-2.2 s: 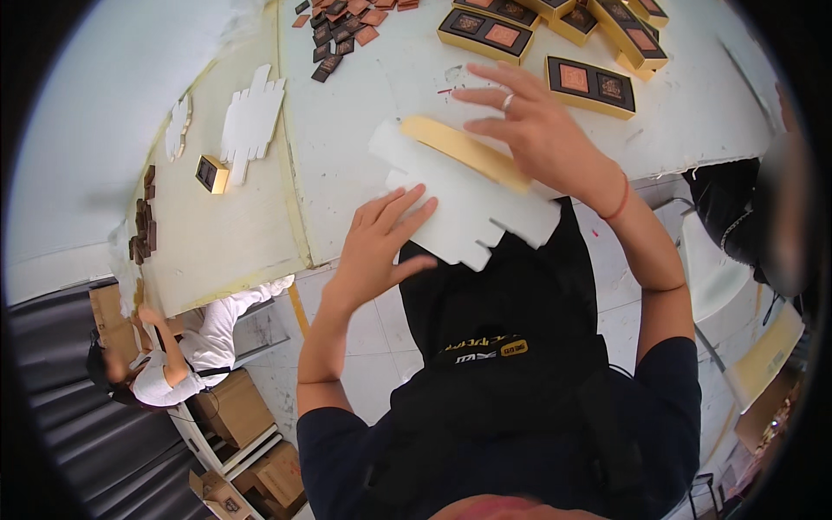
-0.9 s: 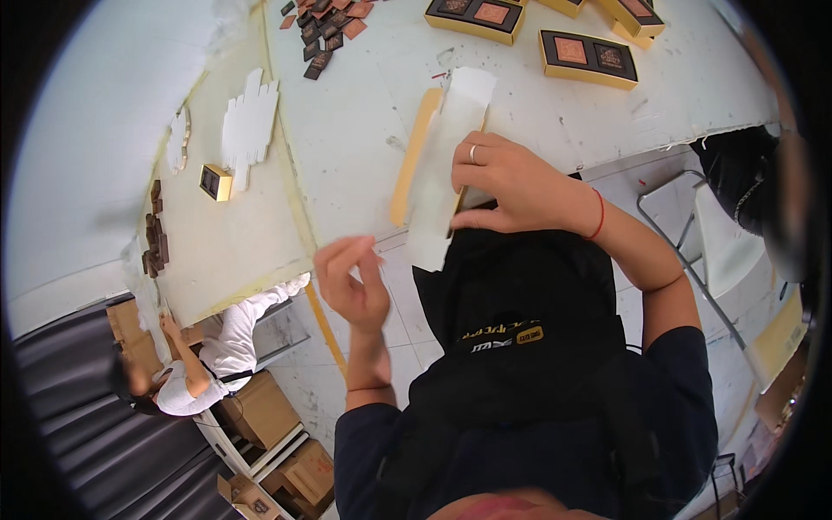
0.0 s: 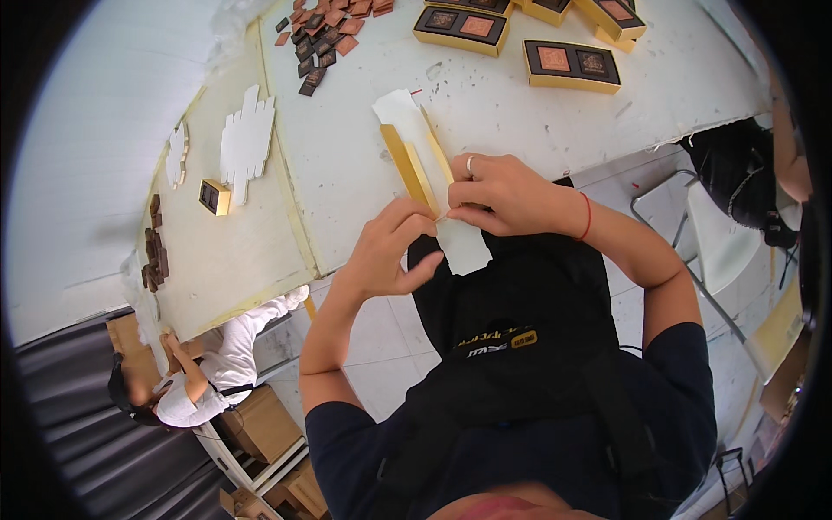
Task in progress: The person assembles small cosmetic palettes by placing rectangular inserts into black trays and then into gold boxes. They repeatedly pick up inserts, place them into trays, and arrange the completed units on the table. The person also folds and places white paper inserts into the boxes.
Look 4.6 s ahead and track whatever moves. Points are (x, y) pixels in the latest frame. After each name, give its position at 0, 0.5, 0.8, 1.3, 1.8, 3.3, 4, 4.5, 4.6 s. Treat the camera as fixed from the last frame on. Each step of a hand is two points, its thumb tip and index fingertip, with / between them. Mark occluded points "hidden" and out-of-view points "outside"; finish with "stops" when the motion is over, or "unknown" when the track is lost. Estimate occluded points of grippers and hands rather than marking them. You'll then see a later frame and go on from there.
gold and white folding box: (429, 179) (410, 172) (414, 169) (429, 167) (458, 184) (449, 152) (447, 142) (456, 149) (454, 151)
left hand: (445, 251)/(427, 235) (427, 216)/(407, 195) (441, 210)/(420, 183) (452, 222)/(447, 221) (454, 234)/(434, 234) (464, 209)/(444, 190) (467, 200)/(453, 184) (468, 210)/(463, 186) (462, 212)/(450, 178)
right hand: (455, 217)/(465, 206) (464, 216)/(443, 191) (468, 210)/(449, 194) (468, 226)/(465, 216) (480, 235)/(459, 200) (493, 197)/(487, 189) (483, 191)/(466, 176) (488, 199)/(478, 193) (480, 201)/(470, 196)

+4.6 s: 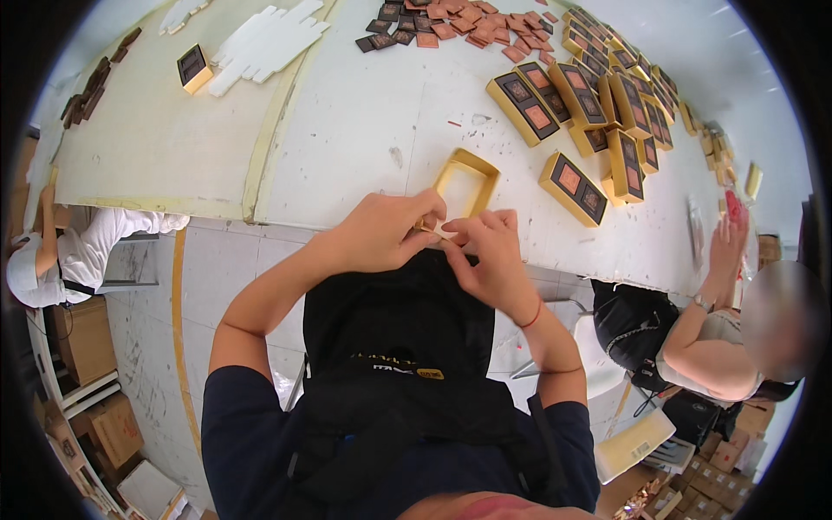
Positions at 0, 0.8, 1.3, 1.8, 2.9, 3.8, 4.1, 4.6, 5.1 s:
gold and white folding box: (460, 192) (455, 226) (431, 226) outside outside stops
gold and white folding box: hidden hidden hidden (271, 43) (452, 181) (439, 229) (431, 213) (458, 210) (473, 196)
left hand: (427, 243)/(439, 211) (425, 252)/(425, 185) (407, 249)/(416, 198) (282, 76)/(267, 62) (411, 225)/(424, 200) (343, 233)/(390, 217) (402, 246)/(419, 241) (431, 236)/(436, 223) (437, 219)/(439, 213)
right hand: (448, 244)/(449, 236) (462, 252)/(480, 202) (449, 255)/(475, 208) (460, 227)/(473, 203) (464, 237)/(469, 218) (446, 213)/(450, 219) (448, 239)/(450, 218) (452, 257)/(464, 229) (435, 244)/(455, 232)

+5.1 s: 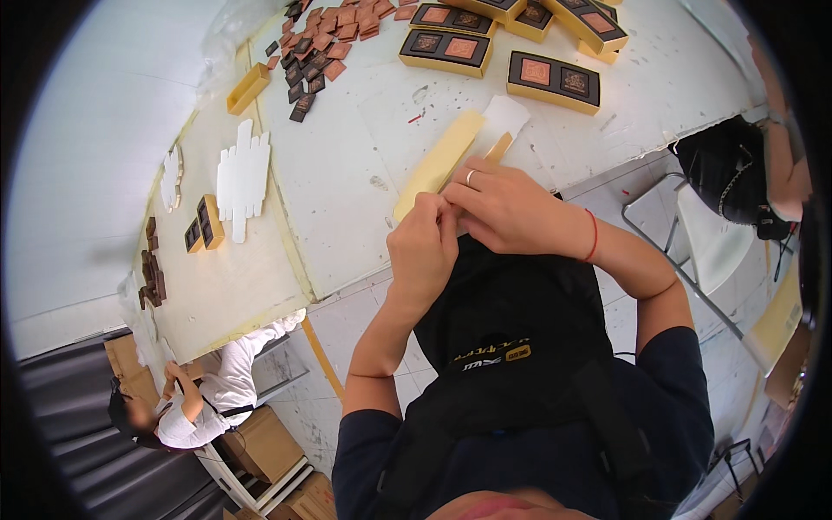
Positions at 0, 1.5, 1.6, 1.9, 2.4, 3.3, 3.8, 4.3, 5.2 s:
gold and white folding box: (462, 166) (439, 171) (437, 171) (431, 169) (422, 171) (421, 175) (416, 187) (411, 185) (417, 172)
left hand: (448, 208)/(444, 203) (439, 217)/(429, 216) (439, 217)/(429, 216) (440, 219)/(431, 216) (443, 219)/(437, 215) (450, 226)/(438, 214) (459, 242)/(438, 225) (404, 214)/(401, 198) (436, 233)/(425, 220)
right hand: (459, 232)/(466, 210) (484, 223)/(477, 207) (484, 222)/(477, 203) (483, 227)/(483, 212) (466, 222)/(476, 197) (463, 230)/(463, 217) (471, 240)/(467, 236) (476, 170)/(431, 167) (448, 203)/(455, 194)

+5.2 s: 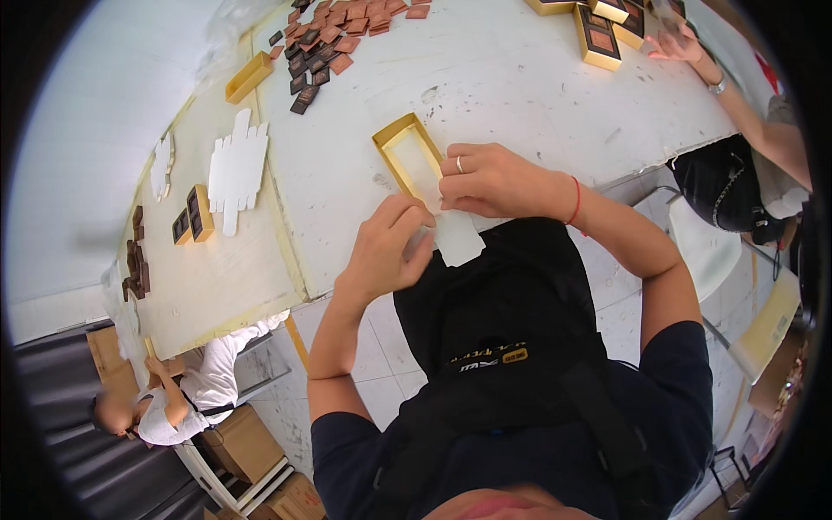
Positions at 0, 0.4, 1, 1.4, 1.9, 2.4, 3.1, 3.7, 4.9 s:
gold and white folding box: (419, 173) (421, 171) (424, 169) (431, 176) (456, 195) (241, 112) (197, 119) stops
gold and white flat box blank: hidden hidden hidden hidden hidden hidden (223, 170) (405, 172) (406, 168)
white flat box blank: hidden hidden hidden hidden hidden hidden (230, 178) (435, 220) (389, 273)
left hand: (434, 236)/(424, 221) (424, 221)/(409, 201) (433, 214)/(415, 198) (437, 227)/(410, 195) (440, 234)/(408, 188) (276, 161)/(213, 155) (215, 185)/(211, 180) (428, 240)/(432, 235) (418, 193)/(409, 194)
right hand: (449, 206)/(457, 197) (464, 216)/(441, 204) (451, 221)/(444, 204) (448, 225)/(436, 213) (465, 209)/(436, 141) (462, 196)/(436, 140) (465, 182)/(448, 146) (490, 220)/(471, 200) (456, 179)/(446, 172)

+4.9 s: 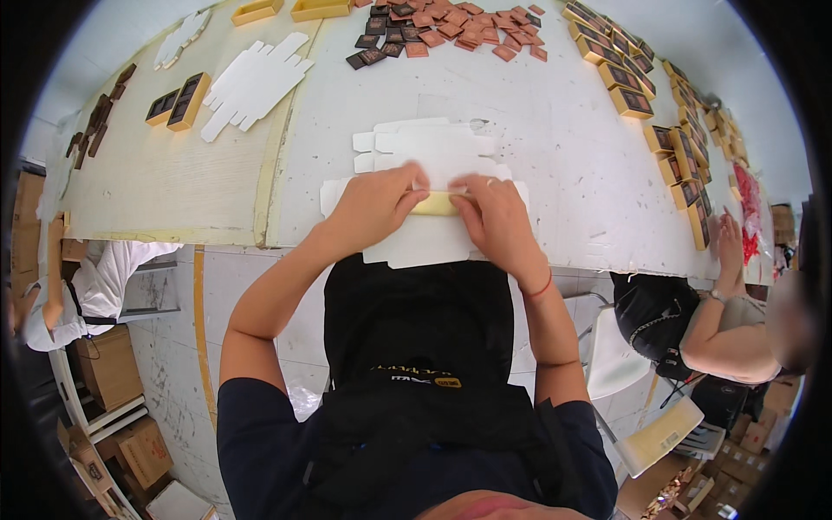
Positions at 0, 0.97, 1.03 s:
gold and white flat box blank: (424, 172) (446, 209) (448, 210)
left hand: (422, 199)/(414, 196) (341, 205)/(384, 181) (364, 198)/(394, 183)
right hand: (460, 205)/(457, 194) (503, 202)/(499, 201) (508, 193)/(503, 193)

